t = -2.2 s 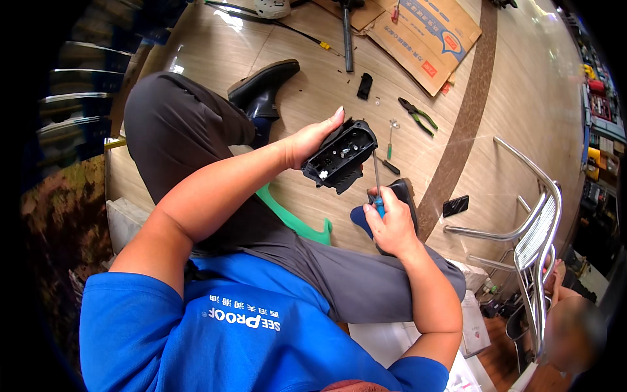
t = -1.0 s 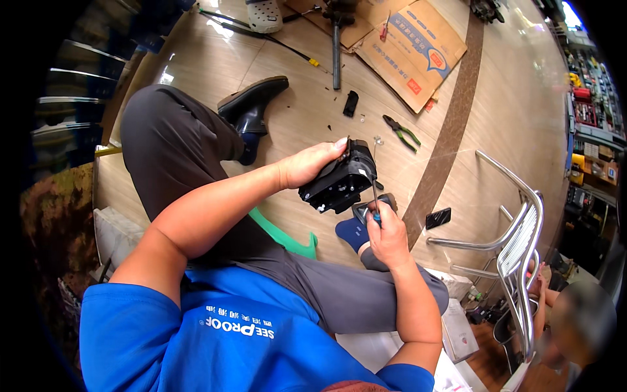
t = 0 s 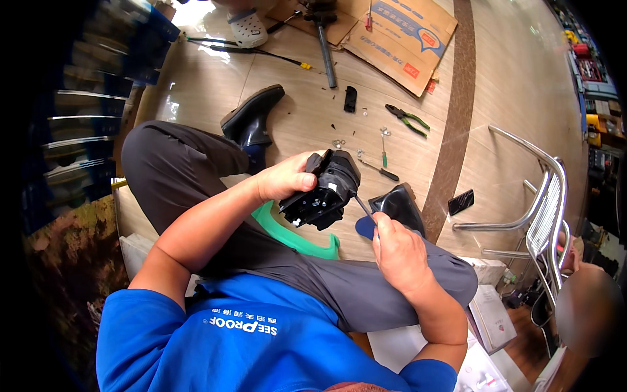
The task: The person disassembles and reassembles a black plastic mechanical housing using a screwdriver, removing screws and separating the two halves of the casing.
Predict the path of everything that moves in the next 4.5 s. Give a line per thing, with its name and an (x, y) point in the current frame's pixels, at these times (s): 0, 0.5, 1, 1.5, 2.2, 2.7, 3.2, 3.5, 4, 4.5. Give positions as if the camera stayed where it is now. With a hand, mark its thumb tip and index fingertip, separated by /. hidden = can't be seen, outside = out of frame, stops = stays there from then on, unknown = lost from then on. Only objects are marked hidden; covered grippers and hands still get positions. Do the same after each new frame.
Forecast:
black plastic housing: (322, 190) (323, 199) (329, 196) (325, 213) (319, 211) (314, 201) (296, 202) (279, 240) (283, 255) (285, 250)
blue-handled screwdriver: (370, 215) (365, 219) (376, 219) (368, 232) (364, 240) (362, 232) (339, 234) (321, 261) (322, 276) (320, 275)
left hand: (312, 183)/(347, 178) (316, 184)/(348, 188) (310, 229)/(353, 184) (287, 251)/(354, 193) (304, 246)/(347, 197) (302, 209)/(338, 190) (296, 251)/(302, 167) (279, 276)/(283, 209) (276, 286)/(290, 231) (279, 282)/(292, 226)
right hand: (374, 235)/(374, 222) (365, 234)/(364, 222) (365, 225)/(375, 214) (354, 234)/(365, 224) (351, 245)/(364, 234) (352, 241)/(363, 231) (340, 248)/(343, 235) (329, 267)/(332, 261) (329, 286)/(327, 272) (327, 283)/(323, 271)

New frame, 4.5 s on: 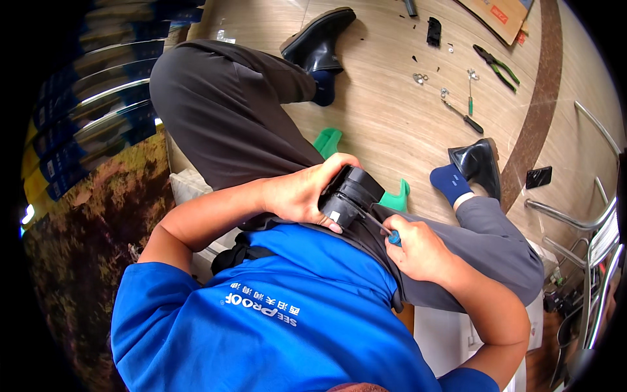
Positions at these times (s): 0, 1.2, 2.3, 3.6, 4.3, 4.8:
black plastic housing: (350, 197) (361, 195) (358, 186) (358, 179) (351, 182) (339, 214)
blue-handled screwdriver: (386, 230) (404, 219) (401, 209) (405, 205) (417, 193) (400, 214)
left hand: (337, 235)/(362, 168) (351, 228)/(369, 167) (349, 220)/(365, 158) (352, 222)/(366, 149) (338, 127)/(383, 150) (338, 157)/(376, 179)
right hand: (392, 242)/(390, 227) (408, 230)/(410, 214) (408, 211)/(413, 202) (408, 218)/(406, 206) (410, 219)/(410, 211) (402, 222)/(401, 210)

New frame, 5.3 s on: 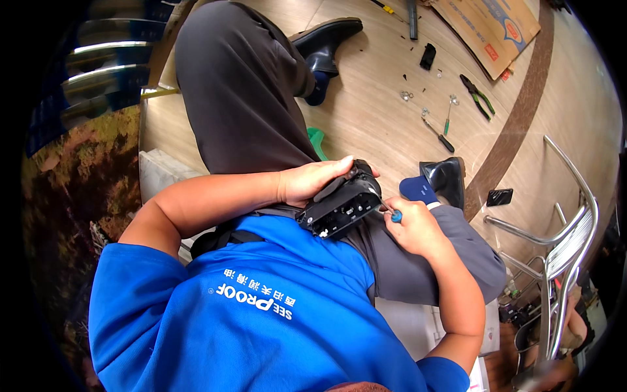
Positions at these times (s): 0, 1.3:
blue-handled screwdriver: (392, 212) (400, 199)
right hand: (386, 217)/(385, 208) (386, 204)/(403, 198)

